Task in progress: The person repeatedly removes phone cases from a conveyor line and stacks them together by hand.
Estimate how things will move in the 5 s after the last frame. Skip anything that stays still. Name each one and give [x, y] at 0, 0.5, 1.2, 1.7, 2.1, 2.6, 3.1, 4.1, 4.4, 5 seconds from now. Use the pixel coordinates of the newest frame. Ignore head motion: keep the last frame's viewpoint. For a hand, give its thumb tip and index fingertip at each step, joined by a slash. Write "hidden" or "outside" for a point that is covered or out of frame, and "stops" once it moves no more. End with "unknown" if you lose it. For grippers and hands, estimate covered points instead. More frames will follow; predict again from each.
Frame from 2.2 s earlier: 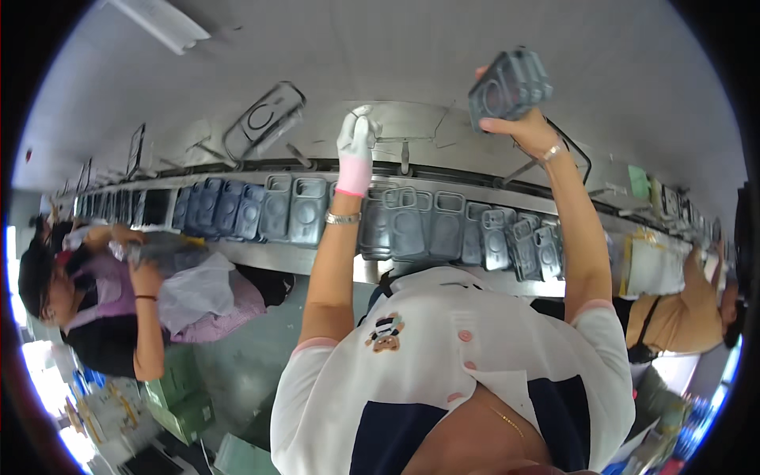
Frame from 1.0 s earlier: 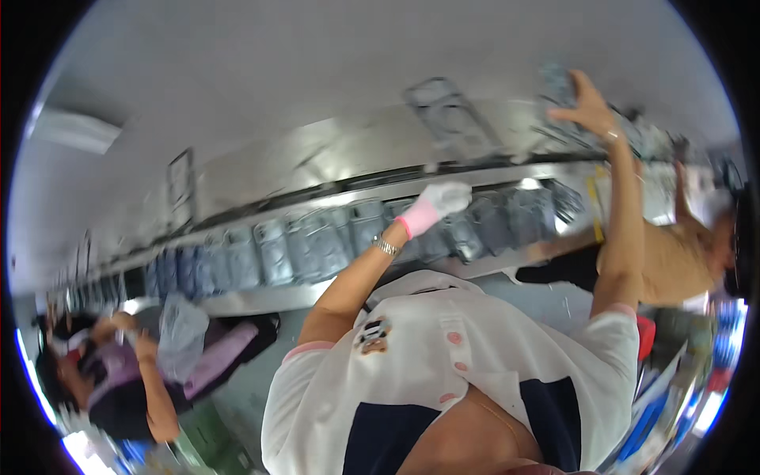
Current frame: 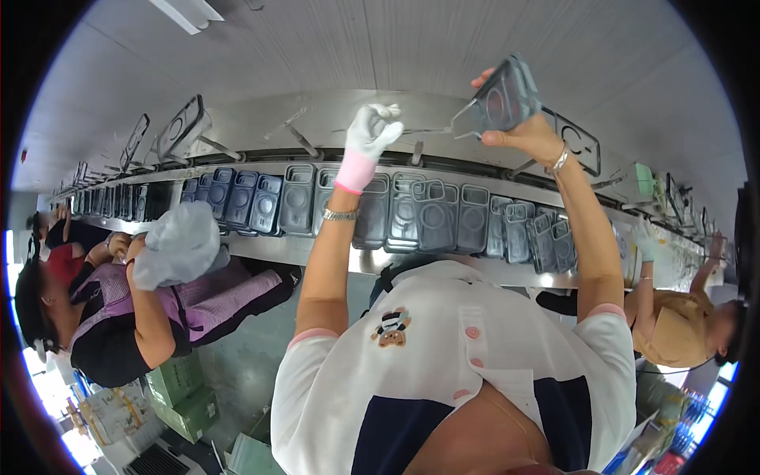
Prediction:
stack of gray translucent phone cases: [505, 95] [539, 132] hidden hidden hidden hidden hidden hidden hidden hidden
stack of gray translucent phone cases: [518, 232] [518, 232] [446, 205] [434, 112] [482, 102] [490, 130] hidden hidden hidden hidden
stack of gray translucent phone cases: hidden hidden hidden hidden hidden [525, 239] [542, 235] [489, 195] [483, 89] [530, 138]
left hand: [396, 123]/[389, 115] [533, 158]/[521, 128] [334, 182]/[327, 166] [258, 114]/[253, 104] [357, 118]/[354, 101] [494, 151]/[488, 123] [457, 204]/[454, 185] [292, 116]/[283, 104] [366, 100]/[371, 88] [520, 151]/[516, 135]
right hand: [484, 141]/[484, 73] [547, 171]/[548, 113] [439, 234]/[456, 201] [388, 160]/[395, 74] [454, 142]/[448, 75] [508, 159]/[503, 107] [525, 264]/[553, 234] [472, 250]/[478, 186] [457, 126]/[469, 72] [545, 163]/[539, 113]

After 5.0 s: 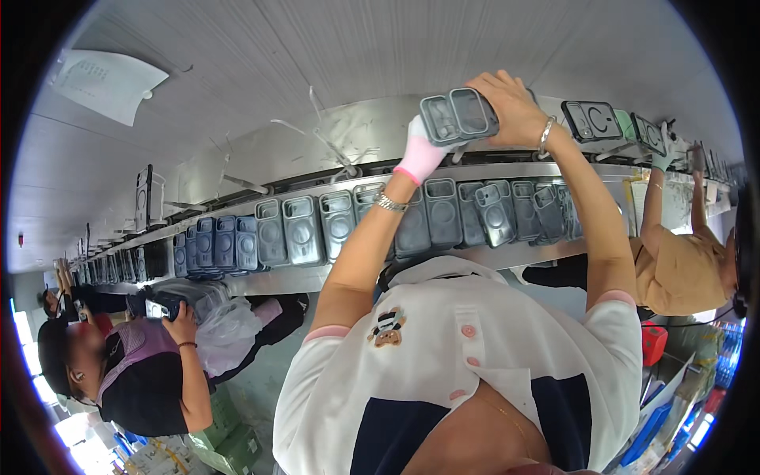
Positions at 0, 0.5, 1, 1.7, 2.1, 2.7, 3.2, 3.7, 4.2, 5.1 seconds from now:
stack of gray translucent phone cases: [461, 116] [557, 122] [521, 114] [593, 117] [446, 108] [499, 89] [550, 113] hidden hidden hidden
stack of gray translucent phone cases: hidden hidden hidden hidden hidden [428, 215] [428, 215] [428, 215] [398, 200] [468, 104]
left hand: [464, 132]/[456, 117] [368, 178]/[331, 170] [411, 123]/[405, 113] [508, 199]/[503, 193] [284, 158]/[249, 168] [423, 132]/[410, 124] [518, 168]/[501, 131] [380, 218]/[365, 184] [335, 213]/[310, 184] [450, 133]/[437, 112]
right hand: [492, 136]/[470, 86] [544, 178]/[538, 102] [500, 155]/[493, 91] [593, 136]/[606, 91] [470, 138]/[449, 59] [486, 138]/[482, 66] [548, 144]/[550, 92] [404, 247]/[410, 210] [372, 248]/[384, 200] [478, 137]/[472, 77]

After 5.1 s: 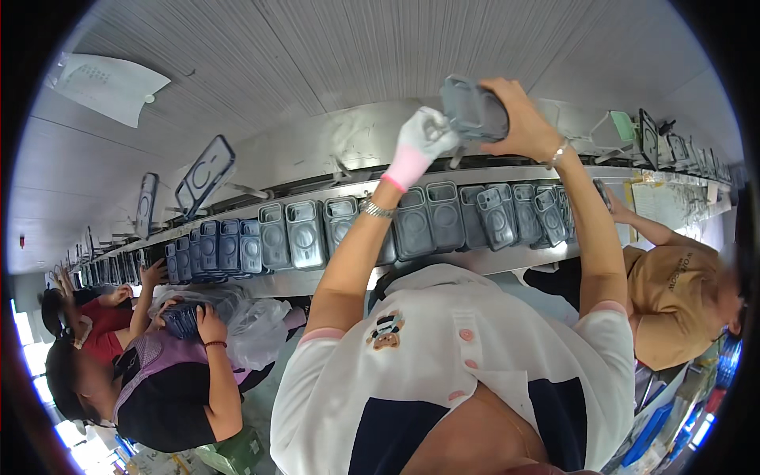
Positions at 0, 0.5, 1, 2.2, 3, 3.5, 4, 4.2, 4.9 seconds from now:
stack of gray translucent phone cases: [475, 109] [578, 90] [316, 79] [464, 113] hidden hidden hidden hidden hidden
stack of gray translucent phone cases: hidden hidden hidden [450, 217] [411, 214] [448, 92] [458, 120] [502, 111] [251, 84]
left hand: [458, 138]/[444, 117] [491, 195]/[491, 185] [251, 191]/[200, 197] [426, 167]/[412, 137] [323, 205]/[294, 187] [325, 131]/[327, 121] [472, 142]/[462, 120] [513, 142]/[505, 118] [203, 198]/[182, 224]
right hand: [486, 143]/[480, 84] [576, 108]/[587, 73] [289, 149]/[275, 77] [459, 151]/[467, 95] [409, 243]/[420, 197] [418, 139]/[418, 79] [486, 143]/[469, 90] [530, 143]/[515, 92] [245, 156]/[236, 98]

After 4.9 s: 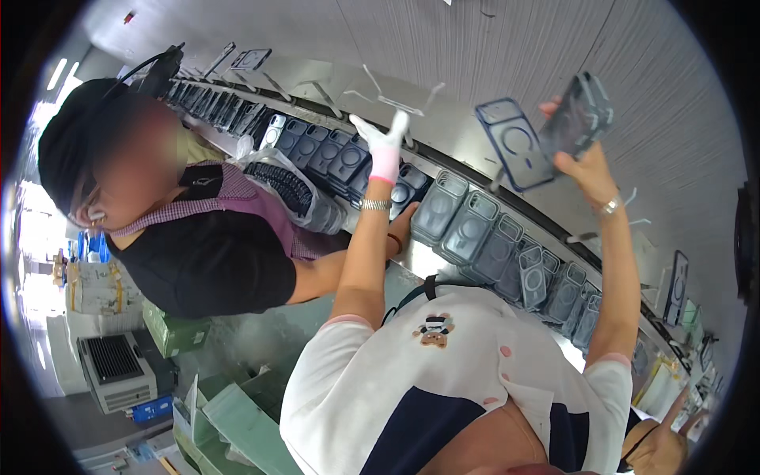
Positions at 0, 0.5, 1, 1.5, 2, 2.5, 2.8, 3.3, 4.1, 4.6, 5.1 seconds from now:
stack of gray translucent phone cases: [578, 116] [558, 151] [522, 183] hidden hidden hidden hidden hidden hidden hidden hidden
stack of gray translucent phone cases: [532, 275] [532, 275] [532, 275] [547, 279] [550, 273] [527, 257] [528, 248] [580, 219] [627, 270] [552, 222] [537, 145]
left hand: [403, 117]/[353, 116] [463, 139]/[459, 128] [524, 201]/[526, 182] [481, 218]/[486, 207] [452, 214]/[456, 202] [420, 182]/[413, 164] [437, 139]/[425, 118] [514, 175]/[516, 169] [559, 253]/[566, 267] [437, 169]/[433, 162] [452, 135]/[451, 118]
right hand: [555, 159]/[554, 106] [524, 177]/[543, 126] [527, 212]/[538, 171] [529, 296]/[555, 284] [531, 288]/[560, 279] [519, 281]/[547, 256] [505, 277]/[531, 235] [559, 232]/[582, 196] [605, 290]/[631, 250] [529, 259]/[543, 202] [516, 166]/[526, 130]

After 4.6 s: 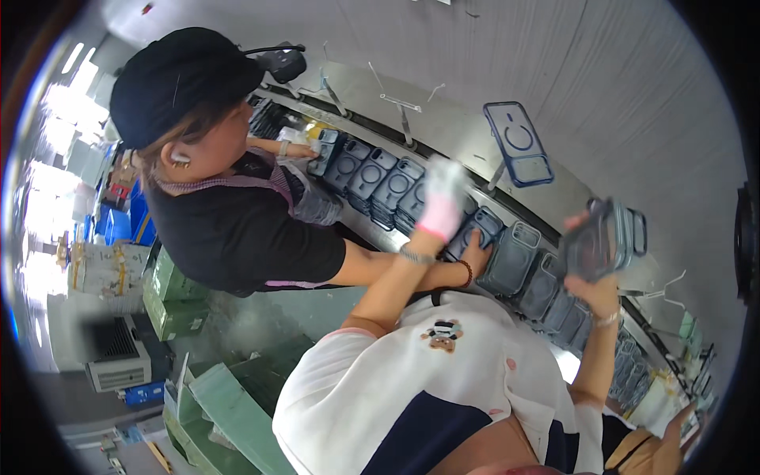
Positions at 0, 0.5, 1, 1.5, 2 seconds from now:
stack of gray translucent phone cases: [603, 240] [579, 144] [587, 201] [665, 261] [633, 238]
left hand: [457, 169]/[452, 161] [476, 130]/[475, 111] [570, 210]/[570, 189] [497, 226]/[491, 193] [540, 181]/[544, 163]
right hand: [566, 285]/[584, 214] [552, 168]/[562, 127] [582, 228]/[602, 180] [634, 277]/[662, 239] [604, 261]/[630, 206]

